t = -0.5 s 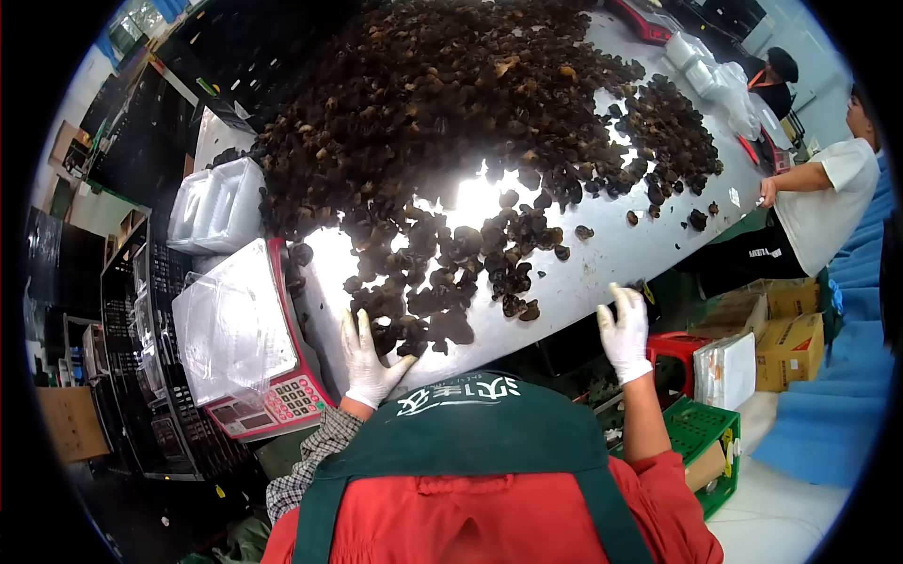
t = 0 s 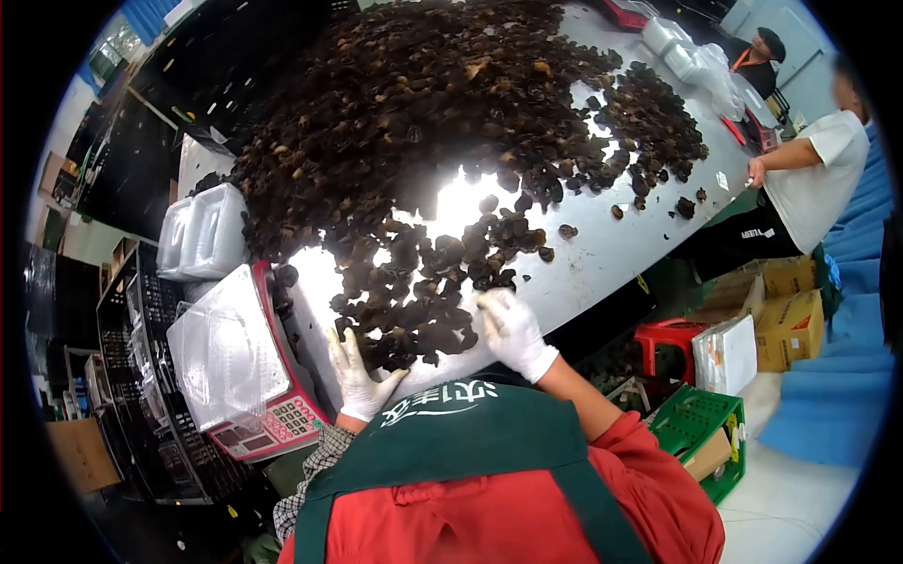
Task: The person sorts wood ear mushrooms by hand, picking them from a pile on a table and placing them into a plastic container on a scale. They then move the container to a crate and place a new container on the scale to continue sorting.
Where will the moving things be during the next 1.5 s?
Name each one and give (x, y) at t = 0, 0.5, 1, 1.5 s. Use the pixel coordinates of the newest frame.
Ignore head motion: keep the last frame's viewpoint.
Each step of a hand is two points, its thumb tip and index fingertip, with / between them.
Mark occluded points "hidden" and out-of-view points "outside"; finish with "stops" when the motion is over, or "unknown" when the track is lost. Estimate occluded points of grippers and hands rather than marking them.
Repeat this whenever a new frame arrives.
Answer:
dark wood ear mushroom piece: hidden hidden (589, 311) (560, 289)
right hand: (489, 316)/(478, 297) (464, 299)/(456, 275) (582, 324)/(602, 295) (531, 326)/(544, 288)

